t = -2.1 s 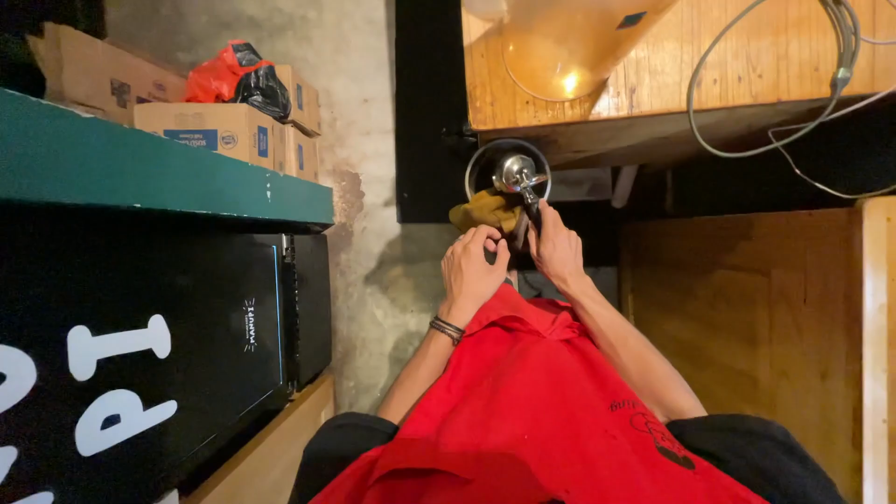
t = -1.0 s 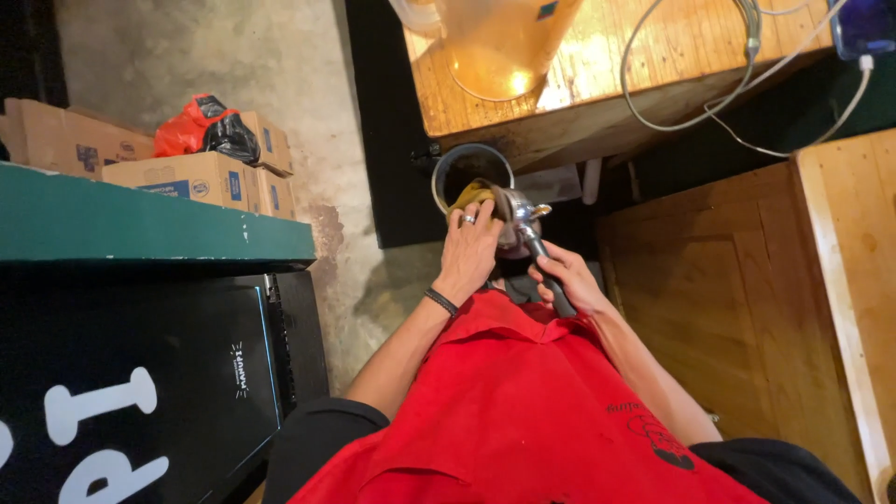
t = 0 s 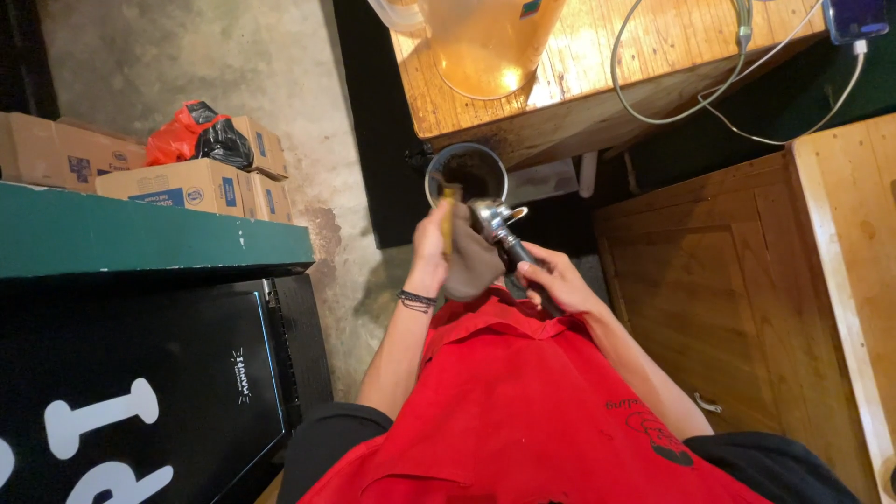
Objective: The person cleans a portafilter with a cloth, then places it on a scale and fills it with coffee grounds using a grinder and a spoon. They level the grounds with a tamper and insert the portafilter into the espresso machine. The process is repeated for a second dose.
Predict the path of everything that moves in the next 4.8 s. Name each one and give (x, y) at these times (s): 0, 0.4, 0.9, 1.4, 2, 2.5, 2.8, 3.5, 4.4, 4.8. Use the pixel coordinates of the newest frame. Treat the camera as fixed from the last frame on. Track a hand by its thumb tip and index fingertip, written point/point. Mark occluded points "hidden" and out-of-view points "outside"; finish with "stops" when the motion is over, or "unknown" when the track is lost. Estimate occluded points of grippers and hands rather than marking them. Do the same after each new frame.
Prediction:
steel portafilter with black handle: (507, 241) (533, 235) (527, 236) (542, 235) (540, 237) (525, 246) (541, 232) (485, 188) (732, 402) outside
yellow cleaning cloth: (465, 249) (485, 200) (491, 216) (469, 205) (486, 222) (474, 212) (477, 222) (461, 246) (462, 235) (462, 235)
left hand: (453, 199)/(458, 206) (502, 225)/(512, 209) (502, 238)/(504, 230) (461, 203)/(440, 193) (506, 235)/(508, 215) (470, 203)/(470, 204) (482, 216)/(478, 211) (456, 251)/(451, 224) (682, 290)/(679, 290) (888, 493)/outside
right hand: (522, 267)/(510, 243) (544, 252)/(524, 236) (536, 257)/(521, 236) (551, 258)/(536, 236) (548, 260)/(534, 240) (544, 270)/(521, 250) (560, 259)/(532, 246) (496, 222)/(498, 195) (697, 412)/(695, 412) outside

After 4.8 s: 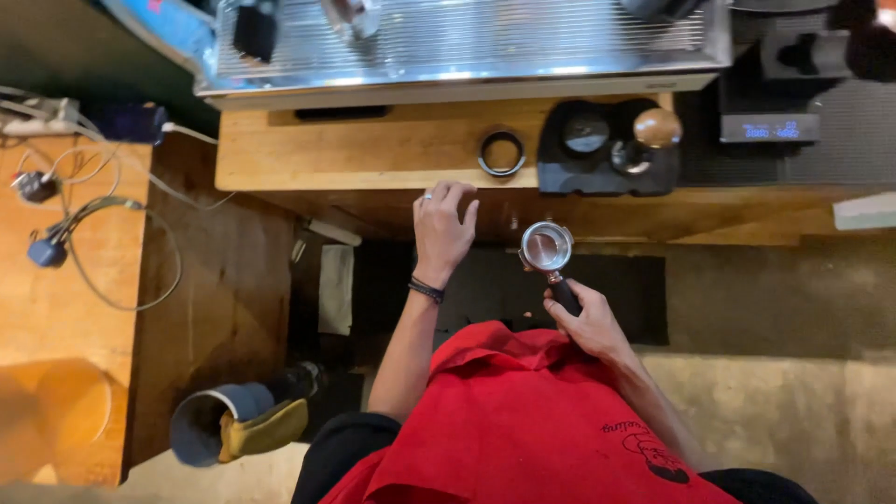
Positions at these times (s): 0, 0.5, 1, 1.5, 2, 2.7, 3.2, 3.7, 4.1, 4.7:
steel portafilter with black handle: (554, 276) (618, 250) (704, 202) outside (865, 36) (869, 33) (869, 33) (870, 28) (862, 36) outside
metal dosing ring: (501, 153) (539, 153) (698, 156) outside (823, 30) (836, 24) (836, 24) (839, 21) (835, 24) outside
left hand: (477, 204)/(474, 192) (559, 175)/(545, 132) (692, 203)/(725, 126) (878, 60)/(865, 43) (857, 122)/(848, 121) (888, 108)/(881, 91) (863, 63)/(867, 57) (851, 37)/(851, 32) (869, 11)/outside outside
right hand: (545, 306)/(545, 304) (622, 280)/(624, 270) (703, 230)/(697, 211) outside (888, 49)/(891, 27) outside outside outside/(891, 17) (895, 46)/(890, 50) outside

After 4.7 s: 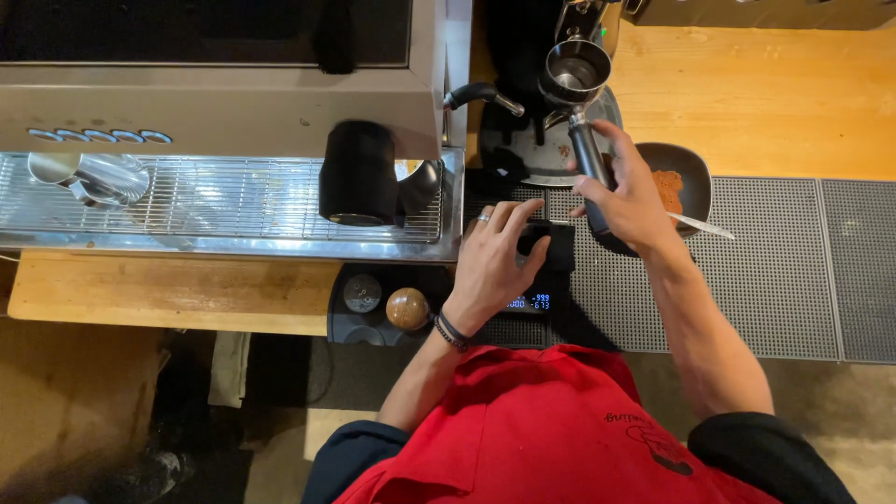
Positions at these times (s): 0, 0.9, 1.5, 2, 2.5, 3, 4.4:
steel portafilter with black handle: (580, 119) (580, 70) (587, 81) stops
metal dosing ring: (577, 67) (591, 20) stops
left hand: (545, 238)/(542, 202) (544, 222)/(541, 190) (533, 271)/(535, 256) (503, 309)/(497, 313) (324, 331)/(323, 332) (249, 322)/(250, 324) (523, 338)/(517, 322)
right hand: (574, 180)/(594, 121) (570, 104)/(586, 78) (607, 191)/(633, 158) (537, 326)/(529, 312) (374, 329)/(367, 324) (283, 313)/(276, 306) (606, 312)/(600, 323)

